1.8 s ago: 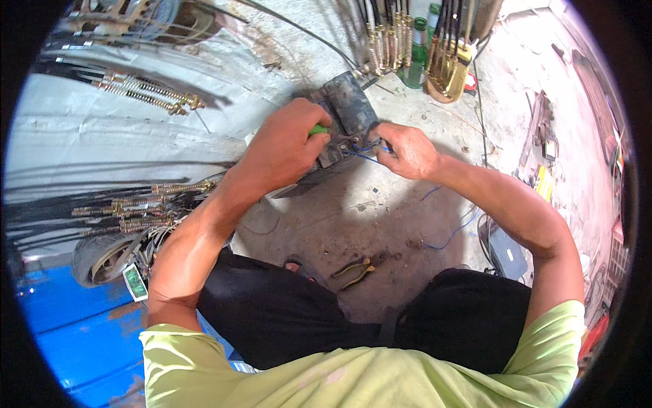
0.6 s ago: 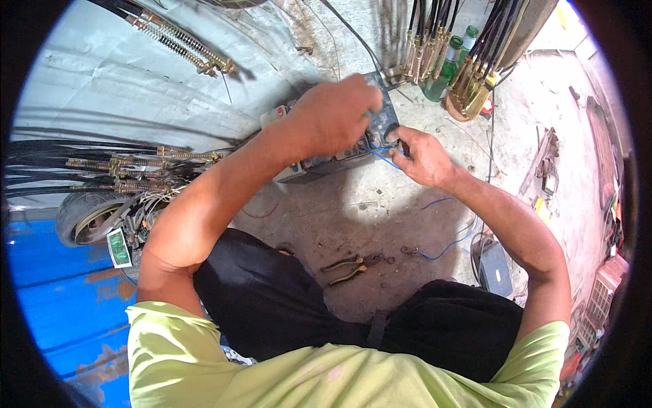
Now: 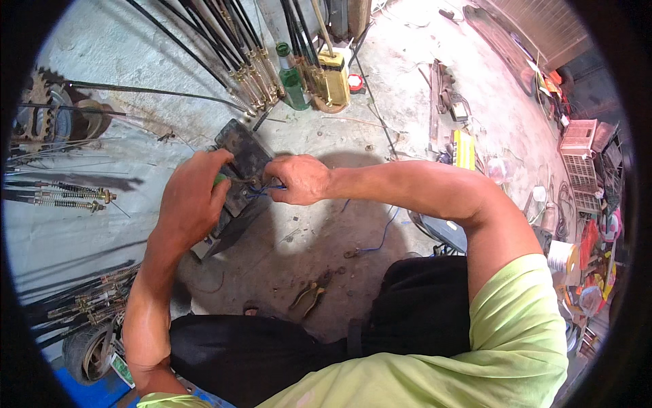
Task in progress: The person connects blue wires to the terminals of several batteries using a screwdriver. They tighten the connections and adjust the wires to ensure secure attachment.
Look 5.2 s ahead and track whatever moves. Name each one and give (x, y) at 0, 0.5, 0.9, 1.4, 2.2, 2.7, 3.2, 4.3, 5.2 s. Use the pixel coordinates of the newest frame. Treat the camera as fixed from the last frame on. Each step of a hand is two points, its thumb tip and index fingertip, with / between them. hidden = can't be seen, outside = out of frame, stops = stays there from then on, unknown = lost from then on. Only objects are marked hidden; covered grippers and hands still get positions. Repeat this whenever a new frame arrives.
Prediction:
green-handled screwdriver: (230, 180) (228, 175) (217, 174) (211, 175) (211, 176) (204, 173) (194, 172) (265, 262) (269, 288)
short looped blue wire: (262, 190) (259, 195) (256, 197) (250, 203) (240, 228) (240, 225) hidden (232, 207) (232, 207)
left hand: (230, 182)/(225, 158) (227, 171)/(225, 145) (212, 171)/(207, 149) (217, 170)/(215, 150) (220, 169)/(213, 159) (215, 168)/(215, 158) (209, 163)/(201, 161) (256, 268)/(256, 255) (253, 267)/(255, 256)
right hand: (276, 195)/(274, 181) (264, 217)/(269, 199) (255, 216)/(268, 204) (250, 215)/(260, 206) (249, 217)/(259, 208) (251, 220)/(260, 211) (251, 224)/(256, 215) (283, 189)/(287, 186) (269, 174)/(270, 169)

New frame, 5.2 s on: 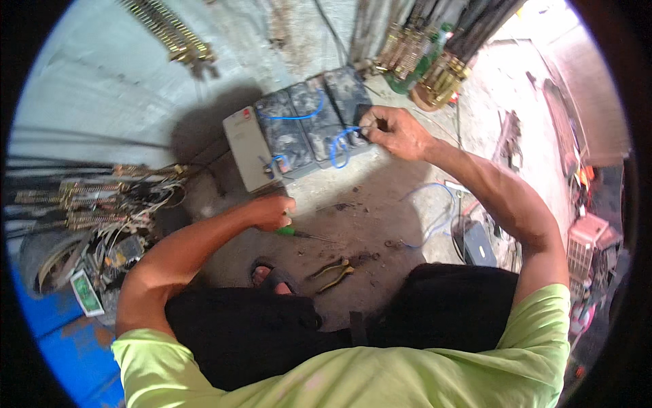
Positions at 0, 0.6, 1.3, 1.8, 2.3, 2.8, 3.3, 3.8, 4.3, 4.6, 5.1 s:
long blue wire: (450, 204) (450, 198) (424, 186) (320, 134) (298, 104) (303, 113) (307, 106) (317, 102) (323, 111) (315, 117) (321, 111)
left hand: (287, 222)/(290, 211) (289, 217)/(291, 208) (332, 223)/(336, 214) (321, 127)/(330, 109) (236, 96)/(239, 95) (247, 111)/(246, 114) (251, 112)/(247, 112) (249, 117)/(244, 113) (239, 116)/(237, 111) (238, 116)/(242, 111) (244, 117)/(248, 110)
right hand: (370, 134)/(369, 131) (420, 239)/(420, 227) (416, 198)/(417, 201) (342, 132)/(352, 135) (355, 104)/(352, 105) (359, 110)/(356, 110) (361, 98)/(357, 100) (359, 105)/(353, 103) (343, 117)/(339, 118) (344, 117)/(341, 117) (353, 117)/(349, 119)

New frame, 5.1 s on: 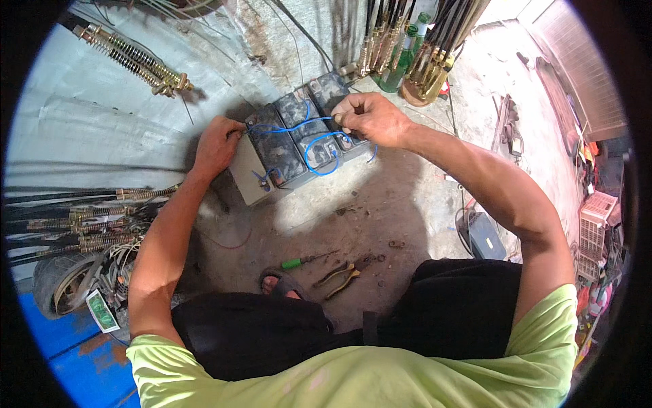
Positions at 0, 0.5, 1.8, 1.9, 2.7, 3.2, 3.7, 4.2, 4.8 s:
long blue wire: (306, 120) (304, 124) (304, 133) stops
right hand: (339, 122)/(337, 124) (341, 123)/(340, 125) (346, 131)/(345, 132) (346, 131)/(345, 132) (345, 138)/(343, 137) stops

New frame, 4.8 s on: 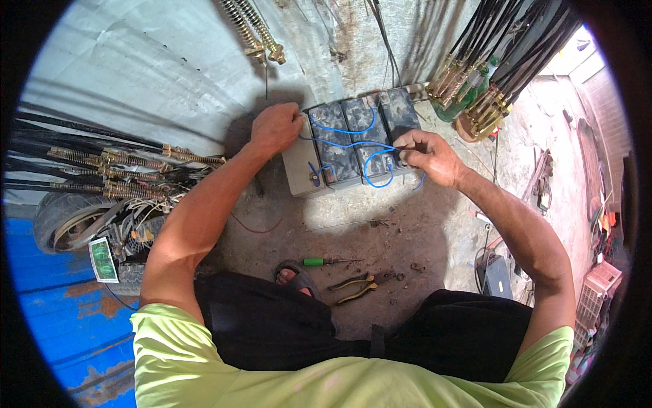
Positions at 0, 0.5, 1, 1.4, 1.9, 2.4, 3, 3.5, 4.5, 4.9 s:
green-handled screwdriver: (329, 261) (329, 261) (326, 261) (311, 253) (258, 105) (263, 107) (270, 99) (278, 98) stops
left hand: (302, 118)/(292, 120) (296, 124)/(289, 123) (314, 265)/(312, 254) (305, 254)/(305, 244) (257, 96)/(246, 95) (264, 99)/(253, 96) (273, 87)/(258, 86) (282, 90)/(272, 81) (287, 90)/(273, 75) (281, 98)/(288, 77)

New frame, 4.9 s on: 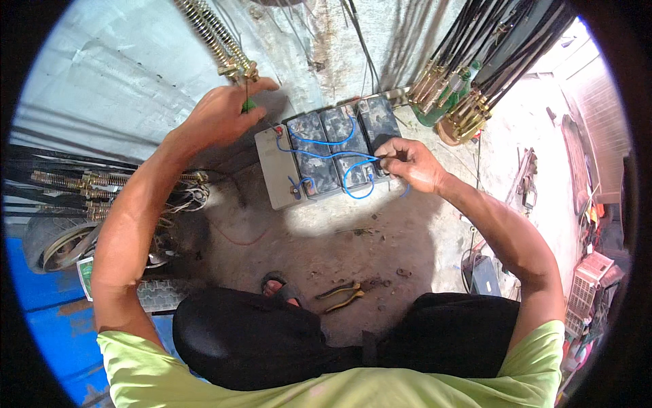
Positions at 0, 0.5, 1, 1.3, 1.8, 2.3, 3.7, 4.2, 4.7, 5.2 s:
green-handled screwdriver: (257, 112) (253, 114) (253, 114) (244, 117) (222, 125) (386, 255) (370, 269) (368, 268) (372, 270) (381, 267)
long blue wire: (339, 154) (338, 154) (339, 151) (368, 155) (384, 203) (376, 209) (359, 190) stops
short red wire: hidden hidden hidden hidden hidden (533, 252) (522, 248) (521, 252) (532, 247) (526, 226)
left hand: (259, 112)/(266, 89) (256, 105)/(251, 95) (259, 111)/(261, 96) (247, 107)/(241, 96) (208, 120)/(205, 117) (373, 259)/(384, 246) (362, 265)/(370, 255) (360, 263)/(367, 254) (360, 264)/(366, 255) (429, 250)/(434, 244)
right hand: (386, 166)/(378, 160) (382, 167)/(376, 162) (380, 165)/(376, 162) (421, 186)/(416, 190) (432, 241)/(431, 253) (428, 248)/(423, 252) (518, 253)/(518, 252) (515, 262)/(516, 260) (529, 249)/(528, 248) (528, 225)/(524, 218)

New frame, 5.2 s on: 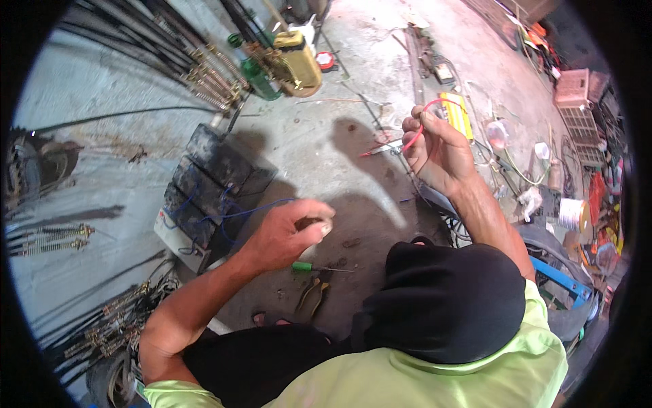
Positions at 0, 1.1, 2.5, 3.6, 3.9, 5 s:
short red wire: (423, 120) (218, 150) (236, 127) hidden hidden (200, 148)
left hand: (322, 229)/(329, 216) (229, 177)/(234, 171) (198, 144)/(191, 144) (191, 147)/(186, 149) (190, 145)/(183, 152) (209, 140)/(215, 134)
right hand: (428, 116)/(417, 111) (261, 138)/(261, 117) (249, 131)/(254, 128) (243, 148)/(247, 146) (241, 148)/(245, 146) (226, 148)/(227, 142)

